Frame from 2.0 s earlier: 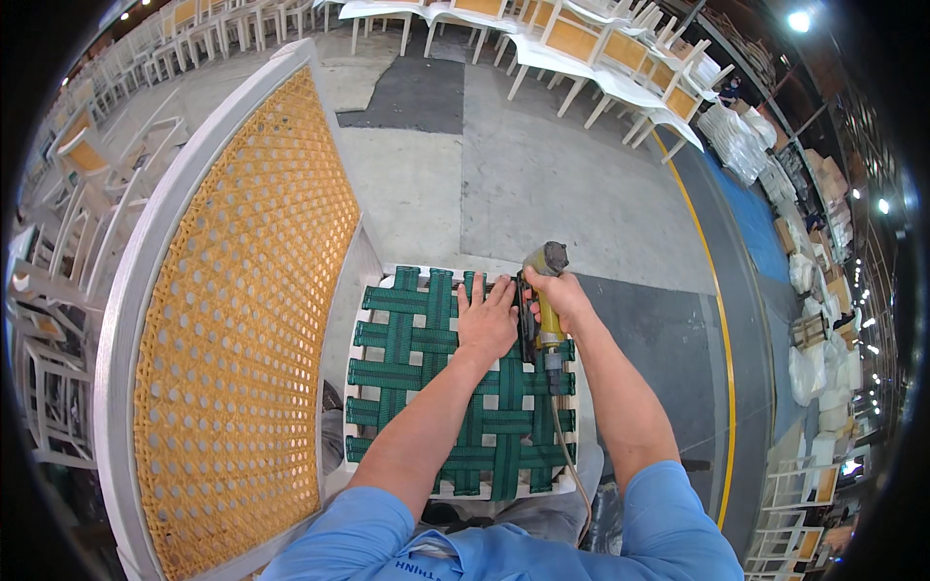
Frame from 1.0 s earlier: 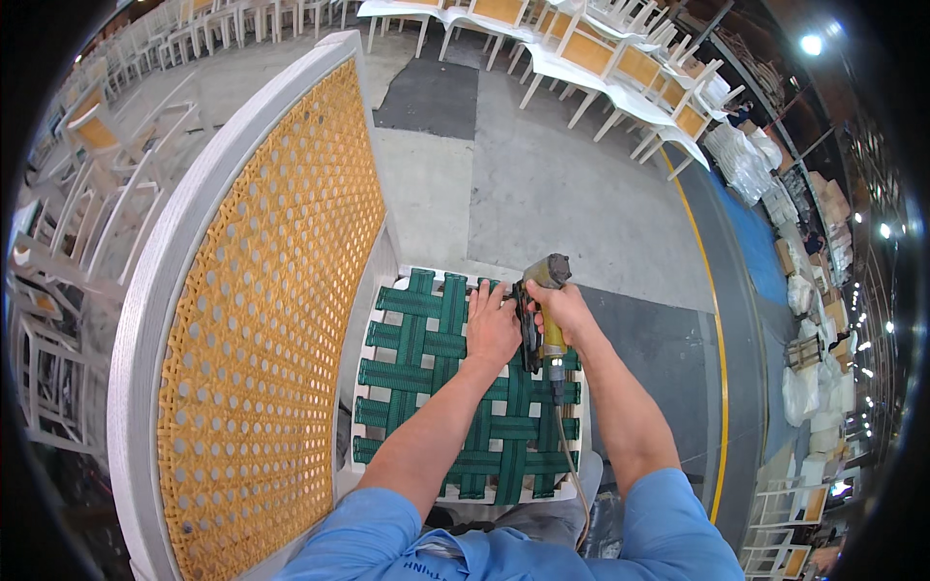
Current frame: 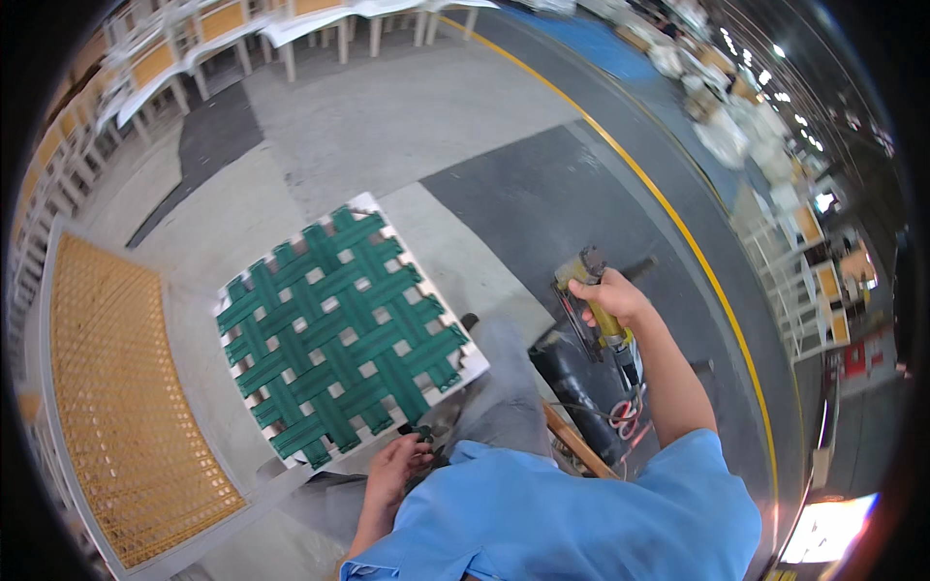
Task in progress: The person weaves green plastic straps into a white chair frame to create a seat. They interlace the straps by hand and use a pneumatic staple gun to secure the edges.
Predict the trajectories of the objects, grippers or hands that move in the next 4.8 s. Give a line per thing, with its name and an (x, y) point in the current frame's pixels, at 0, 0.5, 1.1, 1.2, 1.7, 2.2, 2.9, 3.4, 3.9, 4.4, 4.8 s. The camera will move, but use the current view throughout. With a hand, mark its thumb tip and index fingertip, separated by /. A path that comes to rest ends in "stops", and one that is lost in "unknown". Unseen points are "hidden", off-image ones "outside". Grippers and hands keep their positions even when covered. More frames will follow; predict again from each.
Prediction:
yellow pneumatic staple gun: (600, 308) (604, 369) (611, 384) stops
long green webbing strap: (404, 407) (414, 407) (416, 406) (424, 413) (431, 409) (416, 400) (416, 399) (418, 419) (429, 442) (417, 414) (400, 406)
left hand: (407, 437)/(417, 432) (381, 406)/(400, 405) (434, 415)/(433, 412) (443, 424)/(445, 427) (453, 445)/(445, 436) (438, 404)/(418, 360) (439, 401)/(418, 360) (402, 416)/(421, 412) (386, 414)/(405, 409) (391, 394)/(405, 392) (403, 375)/(404, 376)
right hand: (566, 283)/(568, 286) (596, 349)/(597, 355) (527, 372)/(519, 373) (478, 390)/(470, 394) (428, 414)/(434, 409) (431, 401)/(430, 383) (422, 354)/(403, 359) (417, 367)/(399, 369) (425, 370)/(408, 370) (433, 363)/(416, 367) (593, 373)/(595, 373)

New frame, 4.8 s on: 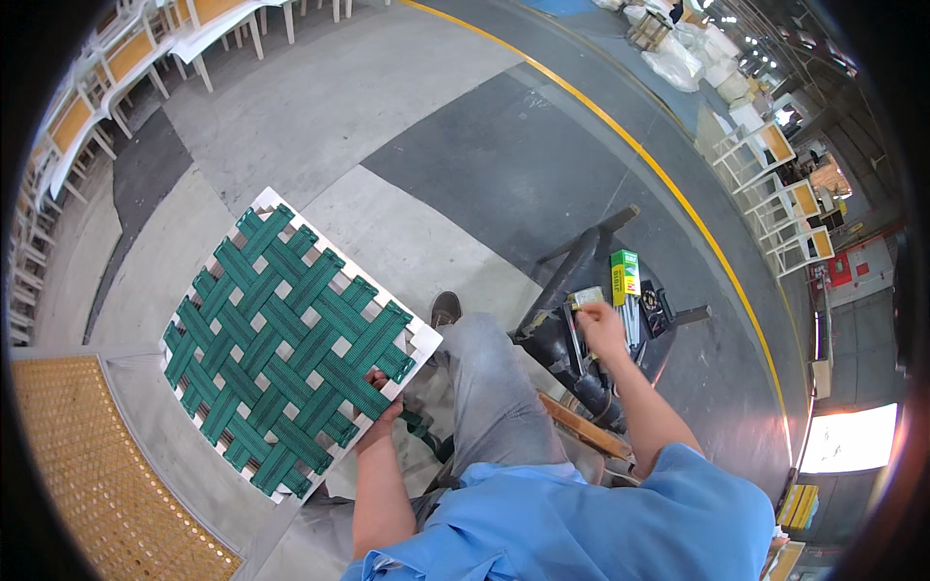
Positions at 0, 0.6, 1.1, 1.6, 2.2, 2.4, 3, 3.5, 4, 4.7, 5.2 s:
yellow pneumatic staple gun: (587, 322) (601, 315) (438, 414) (419, 428) (414, 448) (438, 442) (409, 448) (396, 447) (382, 474) (610, 349) (599, 343)
long green webbing strap: (371, 402) (393, 388) (406, 376) (402, 375) (400, 374) (418, 384) (359, 418) (357, 418) (358, 419) (397, 444) (396, 437)
left hand: (365, 370)/(366, 370) (341, 387)/(370, 367) (350, 371)/(372, 358) (350, 371)/(374, 357) (362, 369)/(384, 366) (417, 399)/(419, 401) (341, 378)/(362, 377) (340, 376)/(361, 379) (340, 378)/(361, 378) (359, 417)/(383, 415) (354, 409)/(363, 407)
right hand: (568, 321)/(571, 319) (584, 324)/(590, 301) (420, 419)/(428, 412) (408, 434)/(421, 419) (413, 438)/(423, 424) (432, 424)/(439, 415) (412, 423)/(422, 416) (407, 426)/(416, 406) (406, 437)/(414, 417) (582, 315)/(577, 323) (623, 372)/(638, 357)

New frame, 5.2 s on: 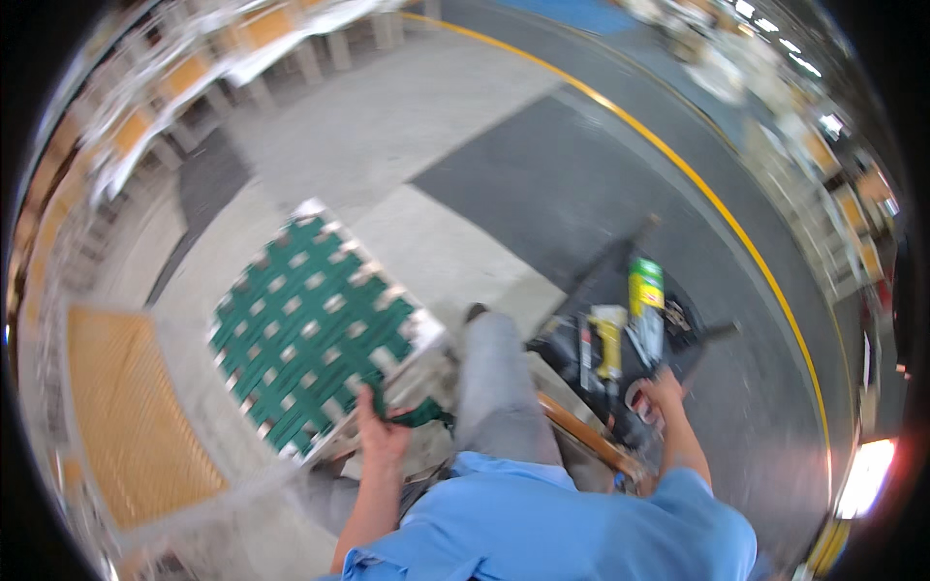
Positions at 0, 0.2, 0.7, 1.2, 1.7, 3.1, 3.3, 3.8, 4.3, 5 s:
red-handled scissors: (644, 395) (650, 390) (678, 365) (419, 403) (412, 404) (634, 381) (618, 396) stops
long green webbing strap: (400, 415) (394, 404) (396, 431) (363, 426) (366, 431) (319, 334) (332, 321) (331, 398) (367, 363) (323, 346)
white chair with cane back: (312, 334) (311, 328) (318, 346) (312, 356) stops
left hand: (365, 384)/(374, 385) (366, 383)/(379, 392) (376, 416)/(393, 423) (348, 399)/(362, 408) (354, 402)/(366, 411) (304, 346)/(302, 320) (313, 348)/(305, 317) (273, 384)/(254, 367) (322, 350)/(318, 353) (299, 342)/(309, 344)
right hand: (643, 381)/(662, 366) (635, 398)/(658, 376) (665, 357)/(661, 349) (460, 412)/(439, 377) (443, 398)/(419, 387) (588, 361)/(596, 338) (389, 421)/(377, 365) (417, 415)/(400, 400) (381, 353)/(371, 331) (307, 327)/(304, 349)

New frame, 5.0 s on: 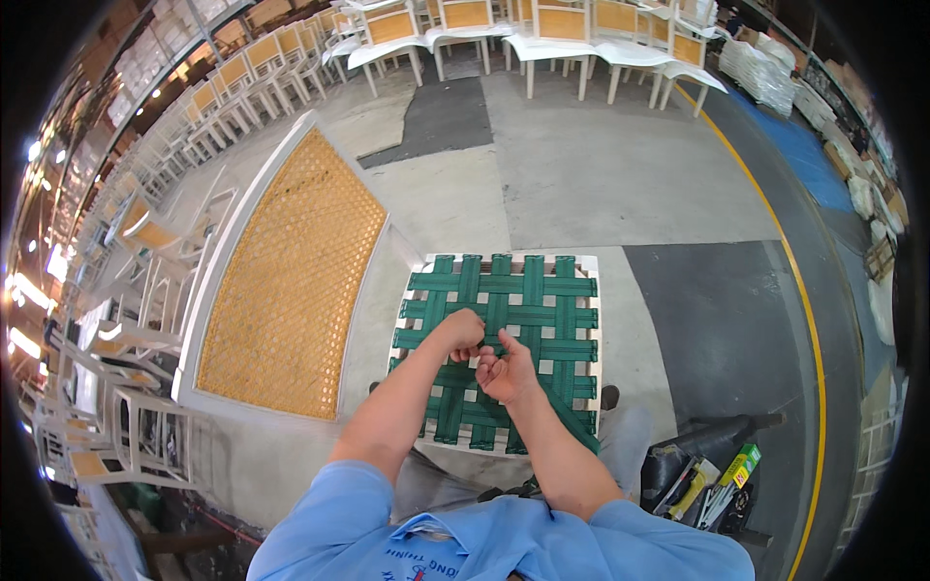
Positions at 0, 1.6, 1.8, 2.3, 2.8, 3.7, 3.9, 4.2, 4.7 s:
long green webbing strap: (501, 352) (509, 382) (514, 382) (502, 378) (493, 374) (478, 325) (477, 316) (479, 323) (493, 358)
left hand: (480, 332)/(483, 337) (476, 292)/(487, 293) (494, 303)/(503, 302) (470, 301)/(481, 295) (451, 301)/(454, 304) (435, 292)/(428, 283) (435, 290)/(430, 277) (447, 296)/(440, 279) (441, 296)/(434, 278)
right hand: (503, 329)/(487, 345) (567, 405)/(583, 365) (518, 330)/(505, 309) (481, 324)/(464, 316) (470, 303)/(472, 295) (452, 273)/(453, 270) (449, 268)/(451, 265) (446, 267)/(446, 267) (532, 269)/(531, 257)

